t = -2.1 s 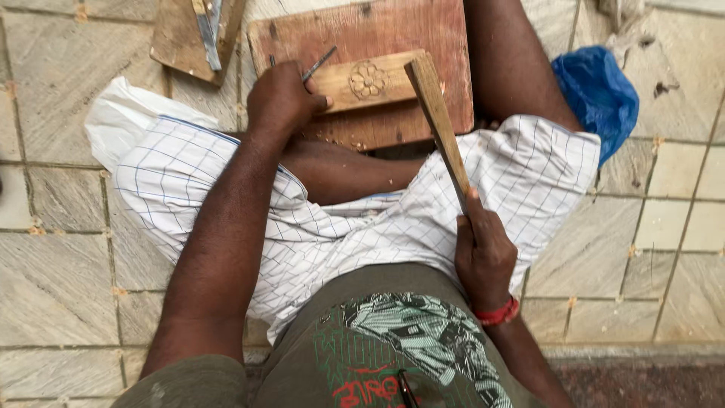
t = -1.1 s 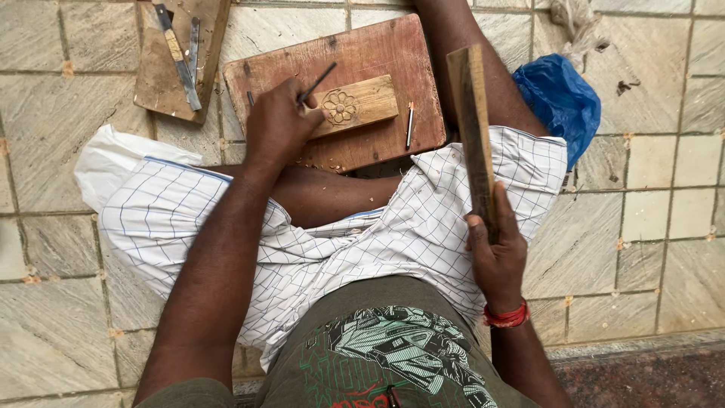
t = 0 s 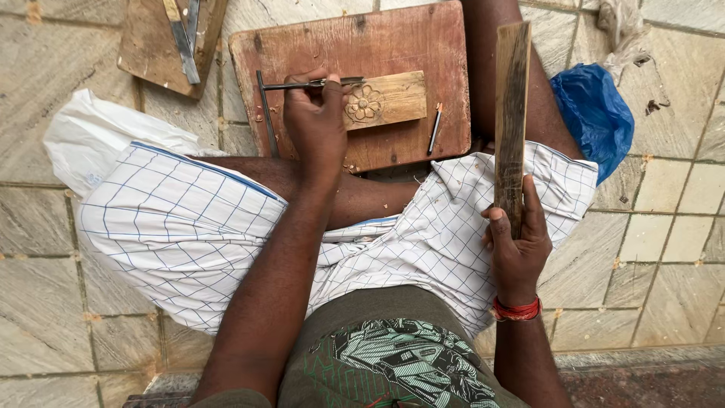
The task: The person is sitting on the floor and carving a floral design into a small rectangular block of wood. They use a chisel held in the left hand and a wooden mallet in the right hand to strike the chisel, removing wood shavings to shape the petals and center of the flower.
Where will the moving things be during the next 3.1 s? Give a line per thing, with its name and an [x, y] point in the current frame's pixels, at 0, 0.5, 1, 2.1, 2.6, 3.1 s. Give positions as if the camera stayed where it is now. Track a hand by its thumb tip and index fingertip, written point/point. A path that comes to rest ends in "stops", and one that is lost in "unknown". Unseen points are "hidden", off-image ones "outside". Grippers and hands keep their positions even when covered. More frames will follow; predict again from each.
flat wooden mallet stick: [511, 127] [337, 57] hidden [290, 15] hidden hidden
thin dark metal chisel: [313, 84] [318, 80] [323, 65] [331, 63] stops
left hand: [333, 77]/[325, 73] [345, 75]/[335, 73] [344, 72]/[336, 68] [346, 70]/[338, 63] stops
right hand: [493, 212]/[528, 178] [427, 138]/[439, 75] unknown

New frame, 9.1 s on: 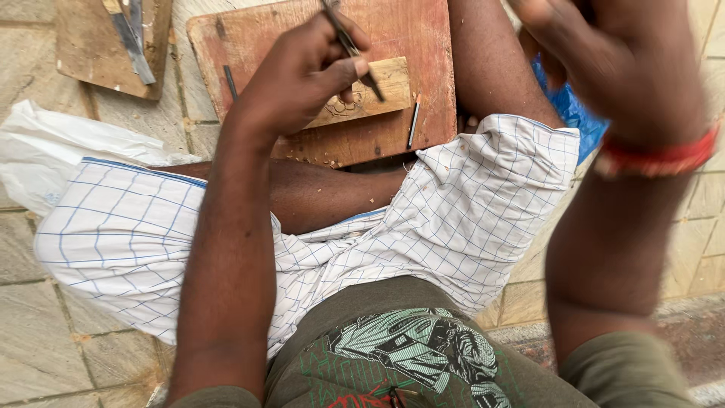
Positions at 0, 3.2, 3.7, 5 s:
flat wooden mallet stick: hidden hidden [504, 87] [497, 64]
thin dark metal chisel: [351, 48] [354, 44] [350, 29] [363, 58]
left hand: [358, 66]/[354, 50] [353, 56]/[347, 28] [353, 33]/[343, 30] [365, 59]/[359, 37]
right hand: [531, 8]/[532, 0] [497, 16]/[511, 16] [507, 155]/[526, 107] [504, 99]/[522, 44]

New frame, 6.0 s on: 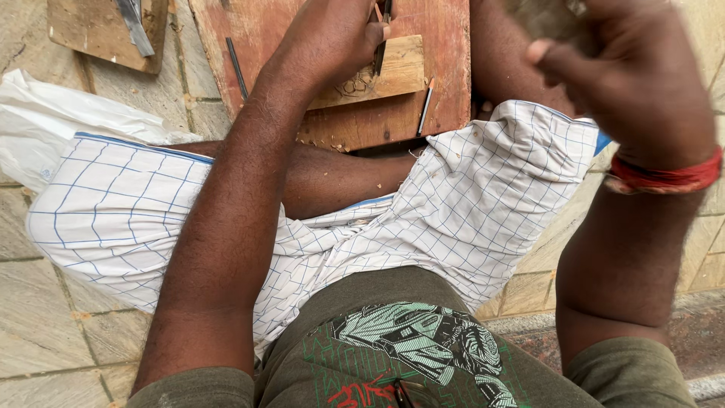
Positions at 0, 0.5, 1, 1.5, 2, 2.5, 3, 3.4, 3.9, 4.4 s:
flat wooden mallet stick: [549, 20] [562, 19] [576, 18] [528, 39] [588, 34] [553, 49] [564, 68] [597, 64] [516, 70] [585, 63]
thin dark metal chisel: [384, 32] [385, 34] [386, 33] [389, 37] [388, 40] [396, 43] [384, 33] [389, 38] [400, 44] [398, 44]
left hand: [374, 27]/[373, 10] [378, 30]/[372, 17] [387, 34]/[380, 14] [388, 39]/[383, 21] [385, 39]/[386, 25] [390, 50]/[388, 43] [385, 44]/[381, 16] [387, 46]/[388, 22] [386, 47]/[395, 36] [393, 51]/[396, 40]
right hand: [544, 35]/[547, 18] [550, 29]/[551, 9] [546, 39]/outside [528, 64]/outside [537, 61]/outside [544, 95]/[580, 31] [540, 119]/[589, 67] [564, 113]/[626, 52] [524, 121]/[564, 57] [533, 113]/[589, 53]

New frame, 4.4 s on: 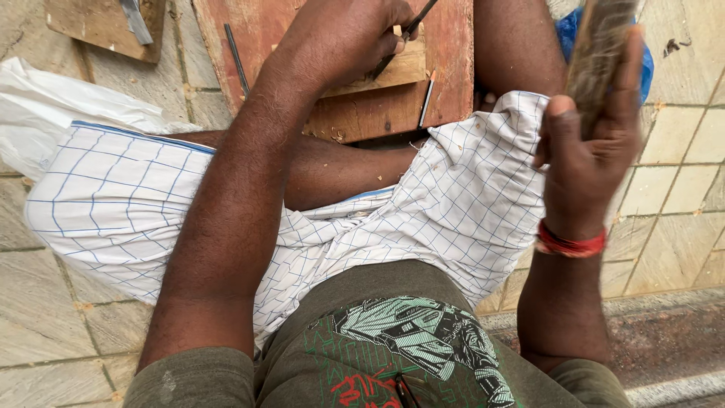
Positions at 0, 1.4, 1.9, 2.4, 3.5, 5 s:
flat wooden mallet stick: [598, 59] [613, 47] [582, 56] [518, 63] [552, 52] [498, 65]
thin dark metal chisel: [404, 36] [386, 60] [386, 65] [390, 65] [420, 37] [413, 54]
left hand: [399, 43]/[402, 32] outside [449, 3]/outside [453, 8]/outside [457, 9]/outside [462, 22]/[454, 29]
right hand: [542, 111]/[603, 49] [567, 131]/[623, 91] [547, 131]/[601, 88] [526, 122]/[566, 69] [527, 109]/[571, 57] [497, 132]/[545, 84]

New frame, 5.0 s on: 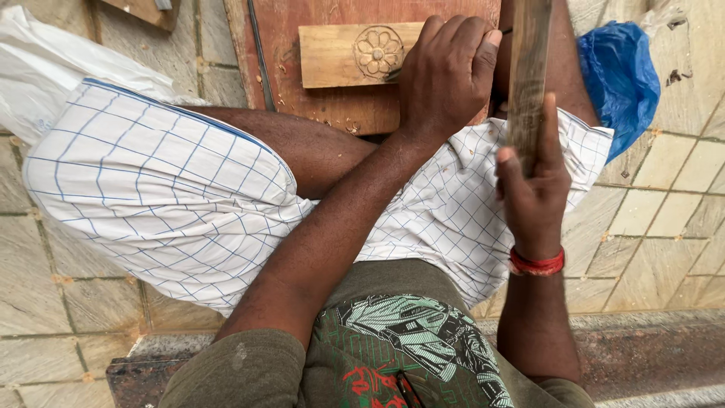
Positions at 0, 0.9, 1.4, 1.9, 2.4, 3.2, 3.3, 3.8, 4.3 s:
flat wooden mallet stick: [528, 79] [524, 76] [587, 81] [594, 79] [585, 81] [534, 79] [576, 87] [581, 83] [588, 106]
thin dark metal chisel: [442, 57] [440, 60] [437, 66] [443, 55] [443, 57] [442, 68] [442, 69] [442, 84] outside
left hand: [499, 31]/[487, 37] [499, 47]/[487, 53] [503, 61]/[484, 63] [504, 38]/[488, 43] [498, 40]/[475, 55] [483, 60]/[471, 70] [480, 59]/[468, 72] [479, 81]/[467, 84] [362, 2]/outside
right hand: [518, 146]/[571, 104] [504, 153]/[552, 115] [524, 156]/[576, 127] [533, 156]/[589, 127] [512, 158]/[567, 125] [489, 161]/[541, 125] [490, 163]/[538, 130] [502, 169]/[533, 139] [529, 169]/[559, 138]

